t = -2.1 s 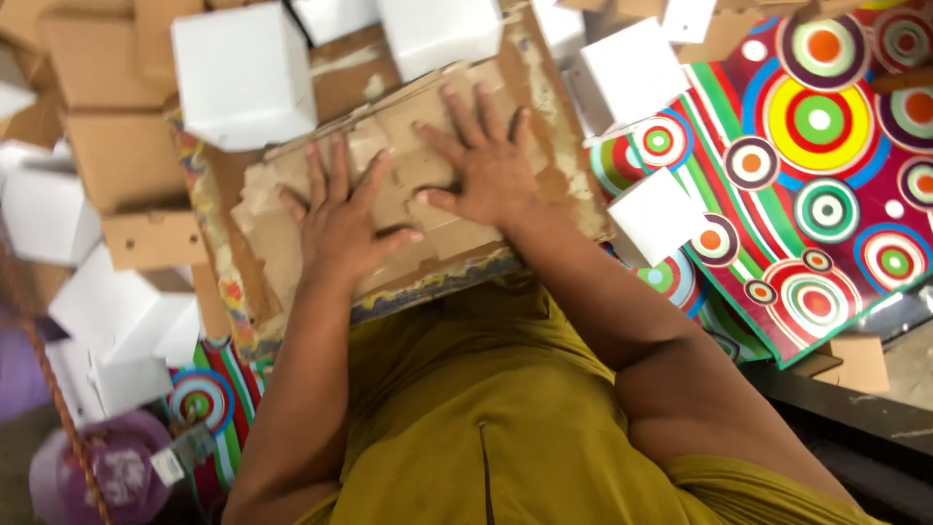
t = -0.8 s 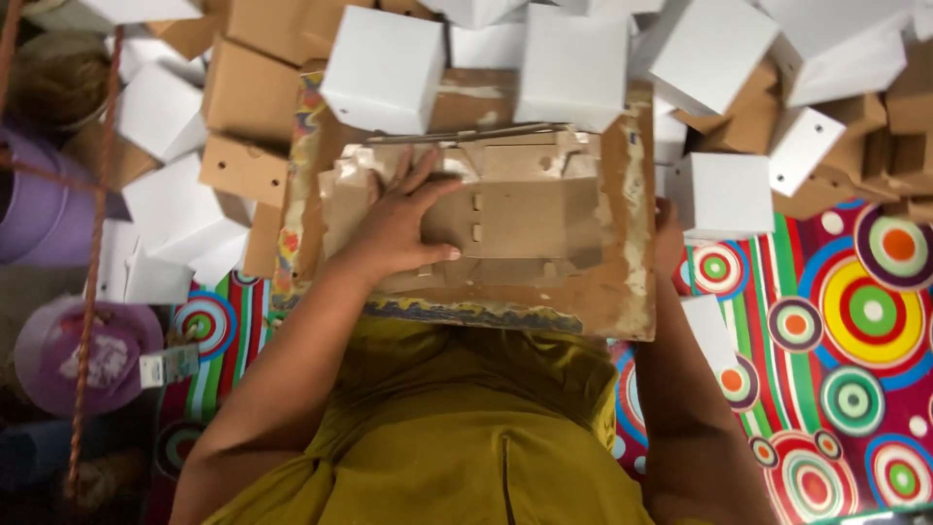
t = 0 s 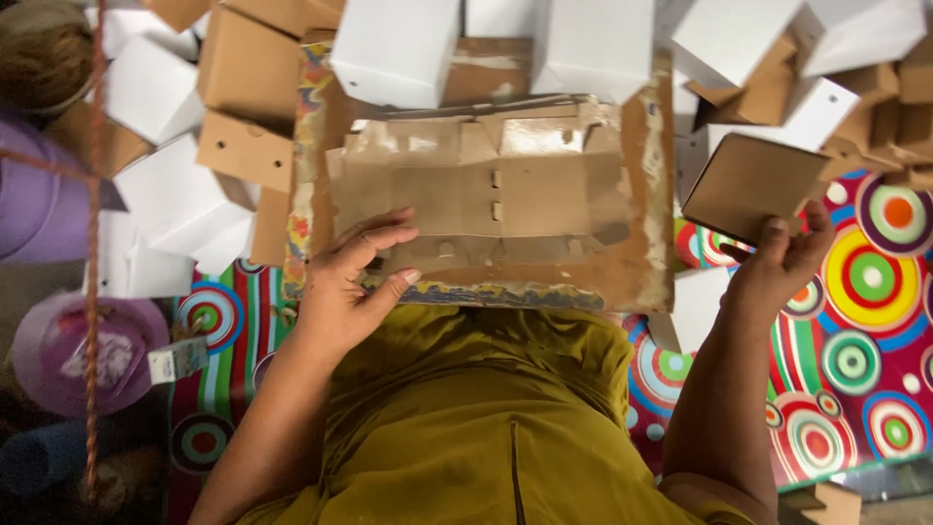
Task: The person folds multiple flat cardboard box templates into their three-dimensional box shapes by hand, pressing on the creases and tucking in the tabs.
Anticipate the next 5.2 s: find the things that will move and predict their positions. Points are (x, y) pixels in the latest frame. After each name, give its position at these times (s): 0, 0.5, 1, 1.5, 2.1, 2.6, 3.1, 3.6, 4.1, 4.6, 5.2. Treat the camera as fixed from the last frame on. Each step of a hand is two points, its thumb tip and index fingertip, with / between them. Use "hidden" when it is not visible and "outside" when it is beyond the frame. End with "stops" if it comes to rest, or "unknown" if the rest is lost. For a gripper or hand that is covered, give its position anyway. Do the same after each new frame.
brown cardboard clamshell box: (749, 190) (534, 239) (493, 224) (513, 224) (531, 238) (531, 240) (546, 271) (520, 352) (509, 353) (496, 366) (504, 302)
left hand: (414, 267)/(414, 235) (480, 262)/(459, 189) (446, 267)/(422, 210) (485, 291)/(458, 215) (423, 271)/(418, 199) (451, 285)/(451, 221) (490, 318)/(480, 266) (491, 279)/(495, 217) (472, 265)/(471, 260) (496, 281)/(479, 279) (407, 223)/(389, 242)
right hand: (777, 231)/(807, 206) (598, 251)/(601, 224) (495, 264)/(559, 192) (489, 285)/(573, 200) (621, 272)/(618, 250) (624, 264)/(626, 181) (609, 242)/(605, 196) (577, 279)/(569, 230) (565, 265)/(548, 235) (532, 285)/(507, 273) (596, 270)/(594, 176)

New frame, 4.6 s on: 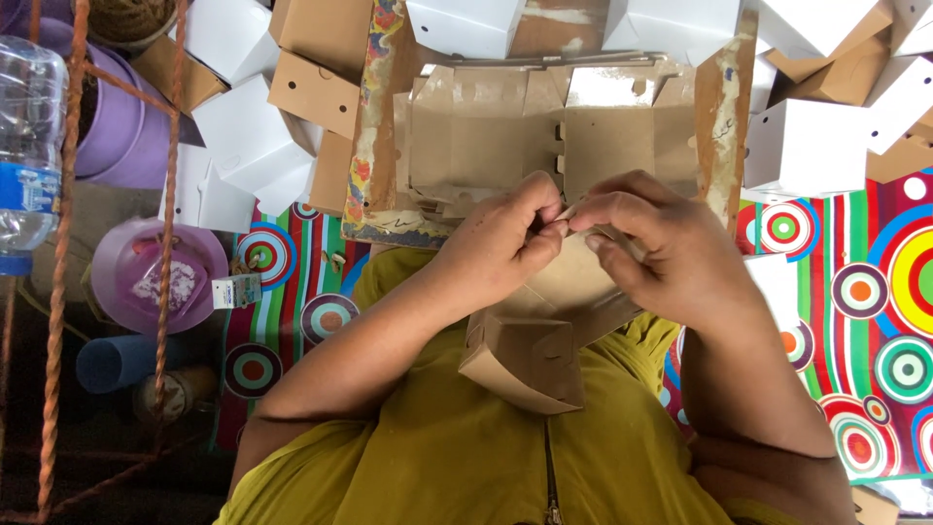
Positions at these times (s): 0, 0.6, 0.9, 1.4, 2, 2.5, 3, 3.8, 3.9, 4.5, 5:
brown cardboard clamshell box: (551, 314) (564, 253) (567, 254) (544, 299) (538, 299) (564, 193) (591, 169) (546, 318) (545, 318) (558, 336) (567, 313)
left hand: (559, 231)/(543, 226) (478, 165)/(459, 181) (481, 164)/(466, 173) (605, 231)/(594, 182) (557, 228)/(560, 197) (461, 156)/(475, 146) (438, 175)/(474, 134) (515, 222)/(546, 174) (517, 214)/(536, 182) (536, 208)/(520, 207) (528, 225)/(516, 225)
right hand: (595, 238)/(573, 221) (663, 228)/(671, 131) (625, 234)/(655, 142) (586, 262)/(609, 138) (582, 237)/(599, 226) (696, 191)/(681, 120) (716, 161)/(739, 102) (624, 194)/(591, 173) (616, 202)/(586, 183) (580, 207)/(559, 218) (636, 163)/(625, 169)

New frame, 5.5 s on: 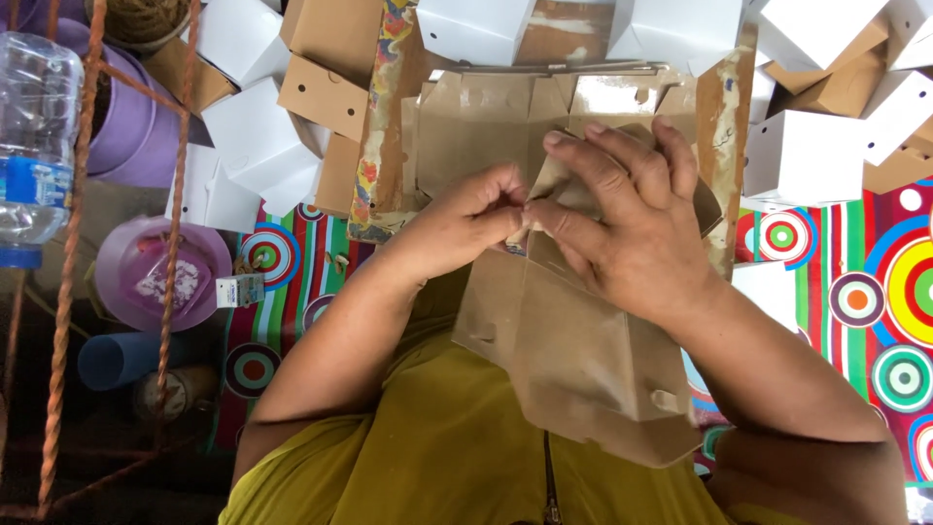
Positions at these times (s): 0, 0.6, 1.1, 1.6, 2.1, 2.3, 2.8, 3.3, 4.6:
brown cardboard clamshell box: (580, 321) (584, 315) (613, 296) (597, 259) (531, 299) (530, 297) (536, 327) (585, 321) (552, 314)
left hand: (525, 214)/(519, 217) (531, 219)/(520, 224) (507, 205)/(504, 203) (476, 192)/(497, 171) (553, 198)/(572, 169) (541, 179)/(546, 183) (556, 203)/(571, 208) (548, 217)/(571, 237) (580, 222)/(583, 239)
right hand: (540, 213)/(531, 209) (545, 207)/(533, 212) (578, 237)/(581, 243) (671, 210)/(662, 131) (589, 232)/(596, 184) (602, 225)/(602, 229) (591, 230)/(589, 236) (639, 219)/(652, 239) (616, 240)/(601, 243)

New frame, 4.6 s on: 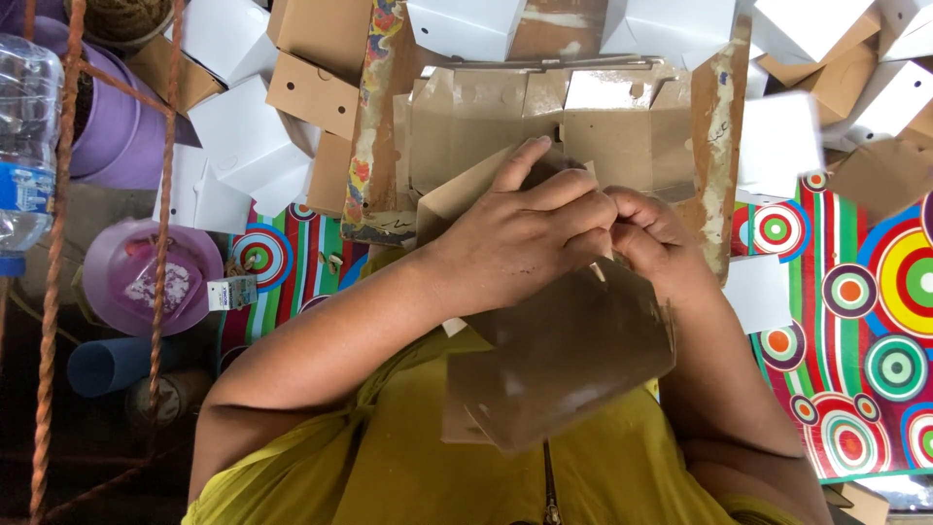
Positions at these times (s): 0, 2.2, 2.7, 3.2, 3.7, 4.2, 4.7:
brown cardboard clamshell box: (551, 314) (546, 146) (560, 139) (547, 140) (527, 130) stops
brown cardboard clamshell box: (882, 178) (882, 178) (882, 178) (883, 255) (860, 167) (550, 196) (536, 213)
left hand: (579, 220)/(582, 238) (533, 216)/(537, 117) (521, 212)/(520, 112) (523, 213)/(525, 116) (590, 181)/(573, 82) (546, 257)/(520, 147) (545, 287)/(524, 150)
right hand: (614, 237)/(599, 240) (551, 168)/(577, 107) (857, 186)/(890, 186) (806, 288)/(887, 268) (790, 266)/(792, 216) (604, 249)/(612, 168) (542, 308)/(596, 157)

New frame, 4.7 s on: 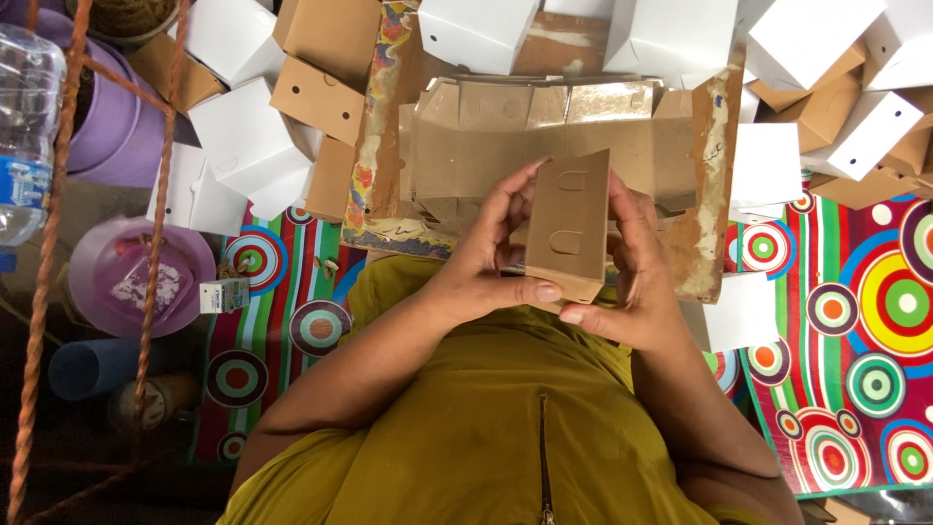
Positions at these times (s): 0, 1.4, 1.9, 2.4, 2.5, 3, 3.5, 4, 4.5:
brown cardboard clamshell box: (570, 223) (585, 221) (597, 207) (601, 223) (586, 230) (516, 235) (556, 243) (548, 311) (544, 329)
left hand: (559, 296)/(540, 163) (579, 297)/(574, 158) (554, 266)/(590, 192) (510, 234)/(540, 155) (502, 226)/(531, 157) (455, 152)/(461, 119) (474, 195)/(487, 123) (528, 204)/(553, 189) (526, 221)/(526, 222)
right hand: (554, 317)/(610, 172) (576, 277)/(657, 155) (574, 272)/(652, 156) (639, 272)/(670, 221) (640, 299)/(658, 239) (589, 374)/(579, 331) (634, 359)/(604, 300) (591, 206)/(565, 175) (595, 208)/(553, 205)

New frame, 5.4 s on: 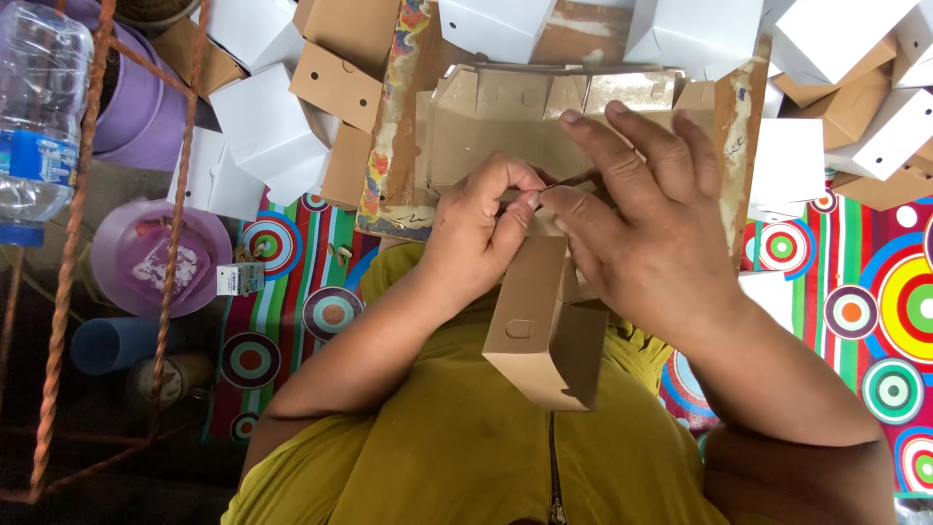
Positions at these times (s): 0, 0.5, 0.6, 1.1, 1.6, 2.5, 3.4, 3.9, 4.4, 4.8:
brown cardboard clamshell box: (551, 299) (549, 282) (551, 275) (571, 233) (535, 287) (592, 291) (538, 289) (551, 288) (588, 180) (615, 187)
left hand: (527, 195)/(532, 198) (509, 184)/(516, 183) (502, 175)/(506, 178) (461, 153)/(463, 155) (532, 192)/(566, 163) (541, 188)/(583, 187) (542, 197)/(601, 185) (577, 237)/(582, 233) (509, 135)/(499, 124) (547, 175)/(536, 154)
right hand: (556, 199)/(558, 197) (554, 236)/(541, 235) (544, 231)/(561, 217) (626, 204)/(645, 111) (571, 239)/(579, 159) (611, 181)/(613, 193) (596, 205)/(601, 201) (598, 177)/(597, 179) (636, 246)/(706, 128) (711, 146)/(771, 69)

